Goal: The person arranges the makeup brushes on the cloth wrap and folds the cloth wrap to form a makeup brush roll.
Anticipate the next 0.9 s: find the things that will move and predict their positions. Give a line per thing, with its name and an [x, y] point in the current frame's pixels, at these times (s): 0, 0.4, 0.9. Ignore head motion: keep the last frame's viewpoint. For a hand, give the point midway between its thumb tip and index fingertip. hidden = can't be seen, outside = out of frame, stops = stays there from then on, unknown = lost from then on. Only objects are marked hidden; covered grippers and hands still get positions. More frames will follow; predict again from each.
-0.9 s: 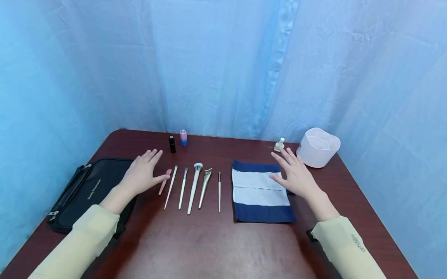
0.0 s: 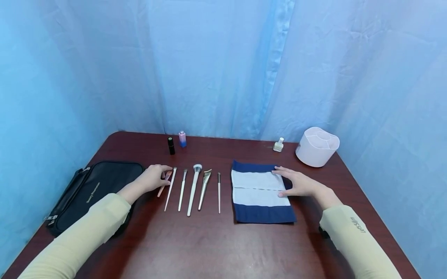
small pink makeup brush: [163, 184] [161, 181] [165, 167]
left hand: [176, 174] [173, 172] [175, 158]

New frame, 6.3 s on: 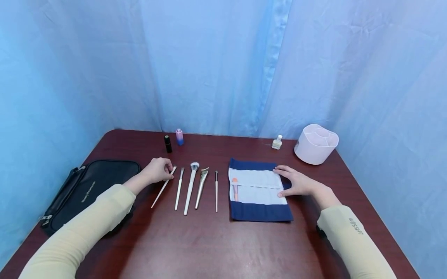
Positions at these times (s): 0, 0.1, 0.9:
slim white makeup brush with pale tip: [163, 187] [164, 187] [178, 167]
left hand: [176, 174] [176, 174] [190, 151]

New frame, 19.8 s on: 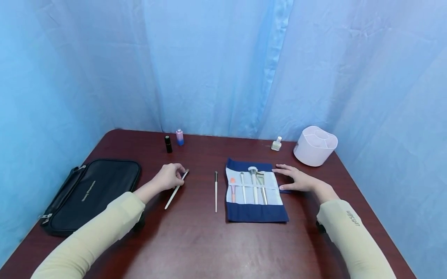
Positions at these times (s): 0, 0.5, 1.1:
slim white makeup brush with gray tip: [177, 189] [188, 177] [218, 166]
left hand: [189, 176] [200, 163] [225, 147]

